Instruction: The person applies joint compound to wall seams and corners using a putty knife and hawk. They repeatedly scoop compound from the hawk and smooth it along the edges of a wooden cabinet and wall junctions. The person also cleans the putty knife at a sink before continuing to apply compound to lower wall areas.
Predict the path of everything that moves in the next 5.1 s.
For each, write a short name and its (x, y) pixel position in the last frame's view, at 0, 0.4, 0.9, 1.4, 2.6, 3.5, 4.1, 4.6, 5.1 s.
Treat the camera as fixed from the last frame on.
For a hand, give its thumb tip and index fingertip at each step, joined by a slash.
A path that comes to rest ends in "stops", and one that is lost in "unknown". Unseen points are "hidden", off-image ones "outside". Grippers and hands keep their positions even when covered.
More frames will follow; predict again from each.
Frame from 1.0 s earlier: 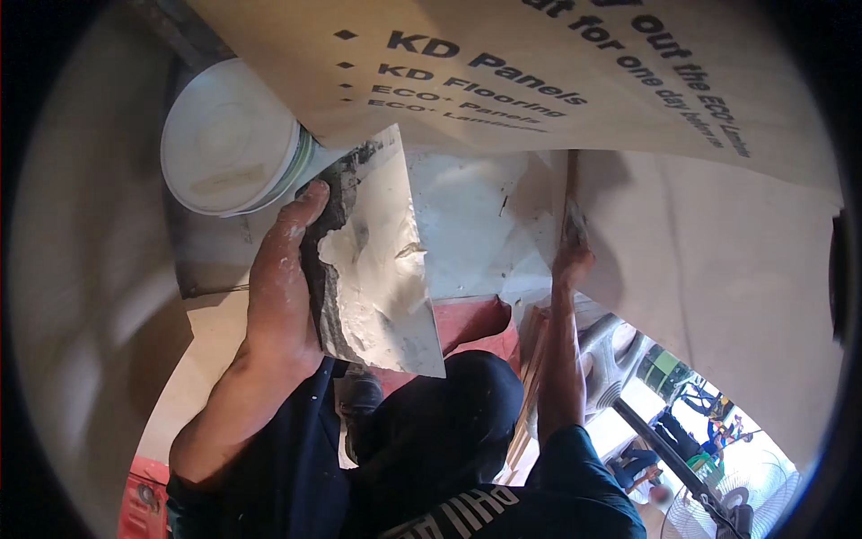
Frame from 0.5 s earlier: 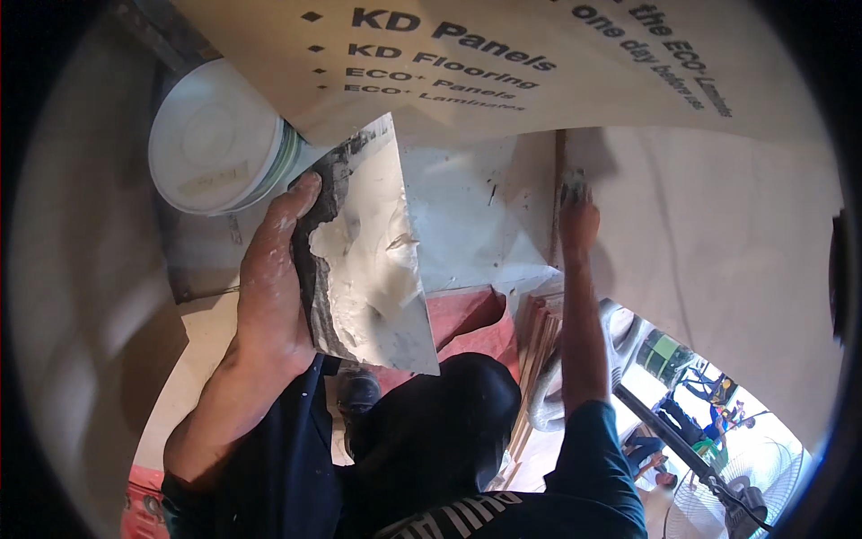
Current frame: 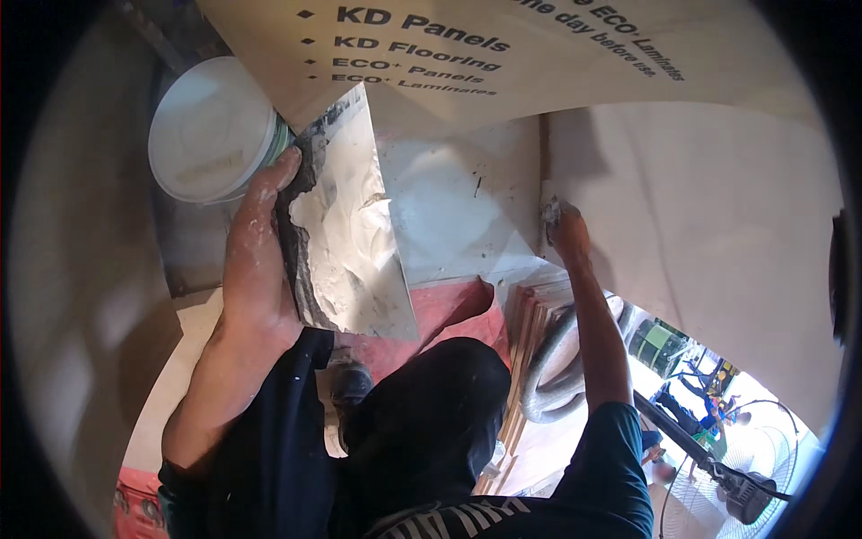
wide metal scraper with joint compound: (343, 218) (346, 234) (337, 213) (349, 201) (317, 219) (347, 218) stops
small putty knife: (552, 213) (545, 176) (547, 221) (552, 215) (550, 246) (549, 269) (557, 248) (540, 256) (557, 255)
left hand: (290, 158)/(333, 152) (296, 168)/(331, 161) (286, 148)/(327, 140) (299, 127)/(336, 131) (268, 144)/(305, 147) (274, 149)/(304, 140) (276, 151)/(307, 147) (285, 137)/(318, 142) (278, 153)/(320, 141)
right hand: (556, 208)/(559, 203) (544, 186)/(548, 183) (549, 231)/(556, 229) (549, 222)/(559, 209) (543, 250)/(546, 247) (548, 272)/(554, 272) (549, 251)/(552, 251) (540, 258)/(545, 258) (553, 253)/(557, 251)

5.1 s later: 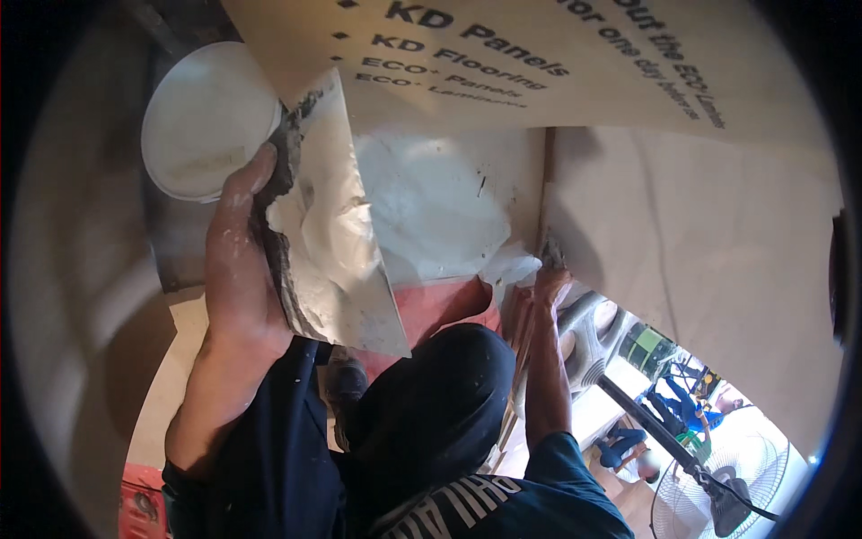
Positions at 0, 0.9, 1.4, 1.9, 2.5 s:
wide metal scraper with joint compound: (327, 221) (336, 206) (318, 215) (314, 210) (215, 192)
small putty knife: (551, 255) (558, 244) (555, 223) (545, 224) (490, 297)
left hand: (255, 153)/(301, 138) (249, 144)/(305, 128) (234, 153)/(283, 137) (237, 162)/(294, 148) (166, 198)/(195, 171)
right hand: (547, 252)/(551, 250) (547, 248)/(554, 249) (540, 222)/(548, 224) (537, 226)/(541, 215) (495, 309)/(495, 300)

